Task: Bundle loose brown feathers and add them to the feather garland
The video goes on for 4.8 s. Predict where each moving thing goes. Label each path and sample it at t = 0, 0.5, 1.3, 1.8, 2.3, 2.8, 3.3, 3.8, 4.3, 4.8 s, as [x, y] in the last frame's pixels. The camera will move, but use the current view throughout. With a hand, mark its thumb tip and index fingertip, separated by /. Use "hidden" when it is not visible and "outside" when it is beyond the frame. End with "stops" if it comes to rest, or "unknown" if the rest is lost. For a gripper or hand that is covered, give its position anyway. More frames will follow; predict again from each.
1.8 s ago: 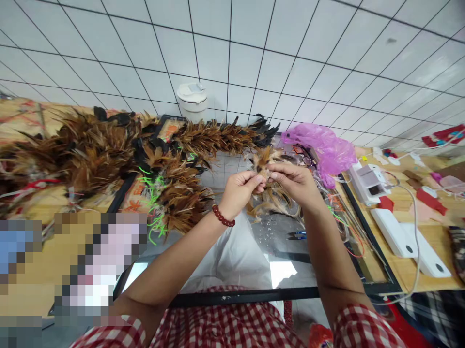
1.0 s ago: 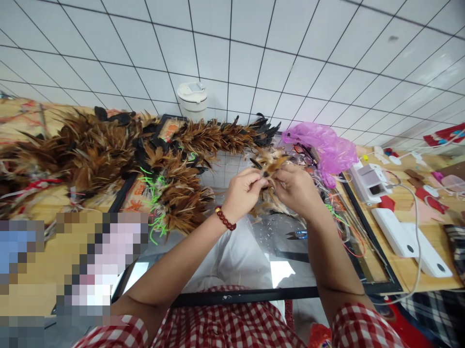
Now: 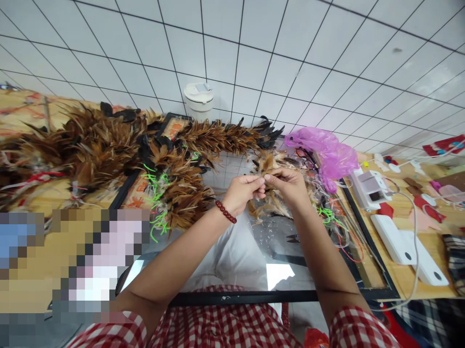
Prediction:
small bundle of brown feathers: [262, 186] [270, 178] [265, 169] [270, 173] [264, 171] [267, 168] [230, 154] [235, 183] [223, 180] [232, 187]
left hand: [269, 179]/[266, 184] [276, 185]/[275, 191] [272, 178]/[268, 186] [277, 185]/[273, 188] [268, 178]/[265, 180] [271, 183]/[272, 186] [241, 162]/[241, 162] [243, 192]/[243, 195] [234, 192]/[235, 195] [240, 198]/[240, 200]
right hand: [264, 177]/[267, 178] [270, 177]/[270, 181] [268, 181]/[264, 184] [269, 177]/[270, 177] [258, 194]/[262, 160] [271, 178]/[270, 184] [272, 183]/[267, 184] [266, 177]/[267, 177] [243, 192]/[243, 191] [239, 193]/[236, 193]

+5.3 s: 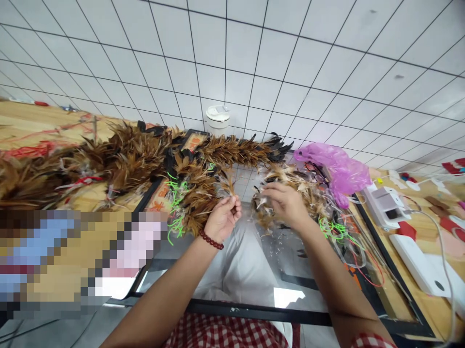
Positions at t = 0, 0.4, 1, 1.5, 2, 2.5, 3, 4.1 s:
small bundle of brown feathers: [229, 187] [226, 186] [242, 195] [253, 201] [235, 191] [232, 191] [236, 192] [240, 189]
left hand: [240, 198]/[238, 199] [235, 195]/[233, 198] [249, 205]/[248, 209] [257, 212]/[253, 217] [243, 200]/[241, 202] [241, 199]/[239, 202] [244, 201]/[242, 204] [247, 195]/[245, 199]
right hand: [272, 199]/[258, 197] [262, 205]/[255, 206] [265, 206]/[257, 208] [256, 209]/[252, 211] [276, 200]/[270, 200] [267, 204]/[269, 206] [272, 200]/[264, 194] [279, 180]/[273, 174]

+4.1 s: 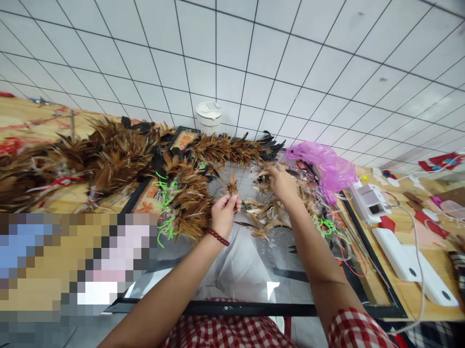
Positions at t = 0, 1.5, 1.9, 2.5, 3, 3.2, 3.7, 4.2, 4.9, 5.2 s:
small bundle of brown feathers: [232, 188] [243, 173] [243, 170] [259, 178] [270, 182] [249, 160] [246, 164] [252, 173] [240, 166] [244, 167]
left hand: [240, 194]/[238, 197] [247, 181]/[245, 184] [246, 180]/[244, 184] [255, 189]/[260, 188] [264, 190]/[268, 192] [252, 172]/[253, 177] [250, 172]/[248, 176] [251, 180]/[251, 184] [242, 175]/[244, 177] [245, 176]/[245, 179]

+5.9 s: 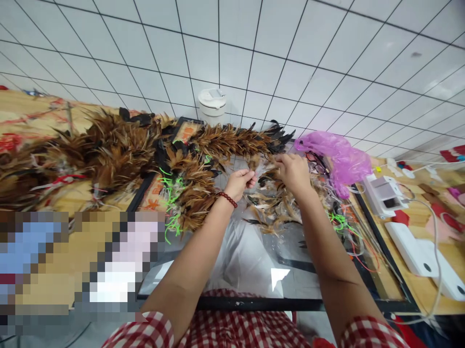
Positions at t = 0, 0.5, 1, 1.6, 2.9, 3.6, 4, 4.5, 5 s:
small bundle of brown feathers: [254, 163] [247, 160] [249, 161] [261, 167] [243, 158] [243, 158] [244, 159] [256, 164] [255, 162]
left hand: [258, 173]/[256, 176] [251, 168]/[251, 171] [254, 169]/[253, 173] [264, 177]/[260, 181] [249, 166]/[249, 170] [248, 164]/[246, 168] [249, 165]/[248, 170] [262, 171]/[258, 177] [260, 171]/[258, 176]
right hand: [275, 166]/[273, 166] [269, 173]/[267, 174] [264, 173]/[263, 175] [262, 174]/[263, 175] [283, 161]/[284, 160] [295, 157]/[297, 158] [272, 181]/[273, 183] [260, 172]/[266, 177] [272, 166]/[267, 162]

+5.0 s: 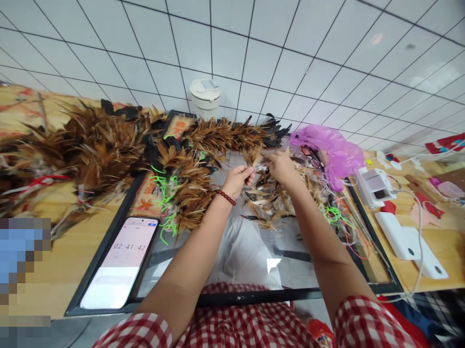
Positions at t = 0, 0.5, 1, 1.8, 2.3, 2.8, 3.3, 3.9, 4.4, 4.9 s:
small bundle of brown feathers: [251, 159] [246, 156] [246, 156] [245, 155] [254, 161] [256, 163] [254, 162] [232, 152] [240, 154] [251, 156]
left hand: [257, 167]/[254, 172] [254, 166]/[252, 170] [252, 164]/[250, 169] [251, 163]/[249, 168] [256, 170]/[253, 174] [257, 170]/[254, 176] [258, 171]/[255, 178] [240, 159]/[241, 165] [246, 161]/[246, 167] [256, 166]/[253, 174]
right hand: [268, 162]/[262, 158] [286, 170]/[278, 168] [273, 162]/[271, 163] [258, 180]/[256, 182] [264, 166]/[262, 168] [257, 170]/[258, 173] [256, 167]/[256, 171] [261, 157]/[255, 155] [252, 164]/[254, 165] [253, 166]/[255, 167]

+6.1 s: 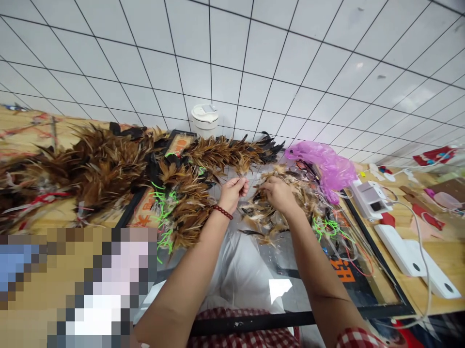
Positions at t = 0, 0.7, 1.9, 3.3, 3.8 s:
small bundle of brown feathers: [242, 170] [246, 171] [239, 169] [254, 176] [256, 180]
left hand: [248, 177]/[247, 182] [251, 179]/[250, 184] [246, 176]/[245, 180] [258, 184]/[255, 191] [260, 189]/[258, 193]
right hand: [269, 190]/[261, 191] [265, 183]/[268, 182] [258, 189]/[258, 189] stops

